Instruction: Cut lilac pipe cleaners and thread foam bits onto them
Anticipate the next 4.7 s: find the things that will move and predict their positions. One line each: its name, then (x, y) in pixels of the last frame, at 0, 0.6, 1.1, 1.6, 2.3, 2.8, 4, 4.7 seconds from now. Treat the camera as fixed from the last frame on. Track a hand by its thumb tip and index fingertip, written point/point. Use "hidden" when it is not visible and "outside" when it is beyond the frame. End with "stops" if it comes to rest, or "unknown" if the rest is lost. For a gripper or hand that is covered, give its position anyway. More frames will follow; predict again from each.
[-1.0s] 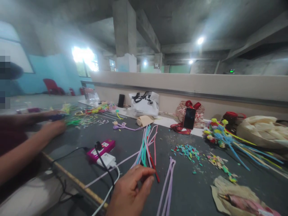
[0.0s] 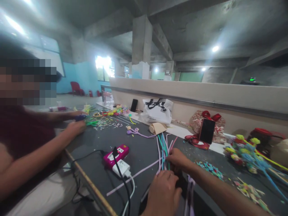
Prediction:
lilac pipe cleaners: (166, 153) (166, 153) (166, 153) (166, 153) (164, 152) (164, 149) (170, 120) (194, 116)
left hand: (178, 191)/(180, 183) (179, 198)/(182, 196) (170, 193)/(173, 184) (178, 185)/(181, 177) (171, 175)/(175, 170) (168, 178)/(170, 169) (163, 175)/(166, 158) (168, 172)/(171, 169)
right hand: (164, 157)/(165, 159) (173, 161)/(173, 165) (177, 157)/(175, 159) (178, 183)/(178, 186) (167, 149)/(166, 146) (174, 138)/(172, 138) (187, 113)/(185, 113) (198, 128)/(201, 133)

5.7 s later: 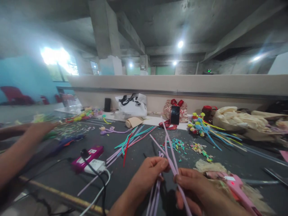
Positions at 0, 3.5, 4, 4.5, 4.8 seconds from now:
lilac pipe cleaners: (174, 168) hidden hidden (147, 206) (170, 203)
right hand: (175, 177)/(174, 190) (174, 158)/(175, 156) (156, 189)/(153, 183) (160, 169)/(156, 171) (175, 167)/(172, 170)

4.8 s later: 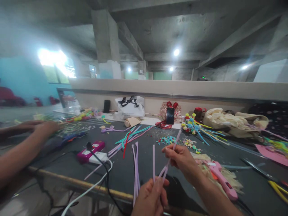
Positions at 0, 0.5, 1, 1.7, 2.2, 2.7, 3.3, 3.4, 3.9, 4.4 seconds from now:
lilac pipe cleaners: (161, 175) (162, 177) (163, 177) (161, 179) (163, 182) (165, 179) (162, 176) (162, 180) (164, 183) (166, 188)
left hand: (160, 176)/(166, 184) (158, 172)/(166, 183) (162, 172)/(168, 181) (165, 175)/(168, 193) (164, 173)/(171, 190) (168, 185)/(175, 206) (166, 180)/(169, 197) (168, 185)/(170, 202) (169, 186)/(170, 205) (172, 188)/(173, 207)
right hand: (166, 149)/(163, 153) (164, 167)/(157, 172) (169, 158)/(167, 164) (165, 171)/(160, 174) (165, 174)/(163, 184) (166, 159)/(162, 159) (162, 170)/(159, 168) (165, 167)/(161, 154) (165, 166)/(160, 157) (164, 176)/(165, 184)

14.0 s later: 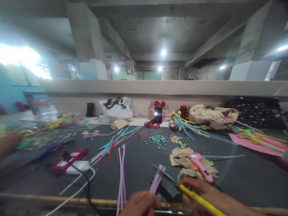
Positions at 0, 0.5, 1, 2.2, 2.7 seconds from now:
yellow-handled scissors: (184, 189) (183, 180) (180, 180) (177, 181) (178, 182)
left hand: (157, 193)/(159, 211) (160, 189)/(164, 203) (164, 193)/(166, 202) (162, 195)/(169, 197) (163, 194)/(168, 196)
right hand: (184, 205)/(183, 200) (177, 185)/(184, 191) (175, 187)/(181, 193) (180, 192)/(177, 196) (184, 193)/(182, 196)

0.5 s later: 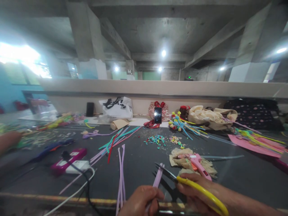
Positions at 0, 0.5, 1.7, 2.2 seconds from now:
yellow-handled scissors: (182, 180) (179, 179) (176, 181) (178, 182)
left hand: (160, 189)/(164, 203) (163, 192)/(166, 202) (162, 195)/(168, 197) (163, 194)/(167, 196)
right hand: (177, 185)/(184, 191) (174, 187)/(180, 193) (179, 192)/(176, 196) (183, 193)/(182, 196)

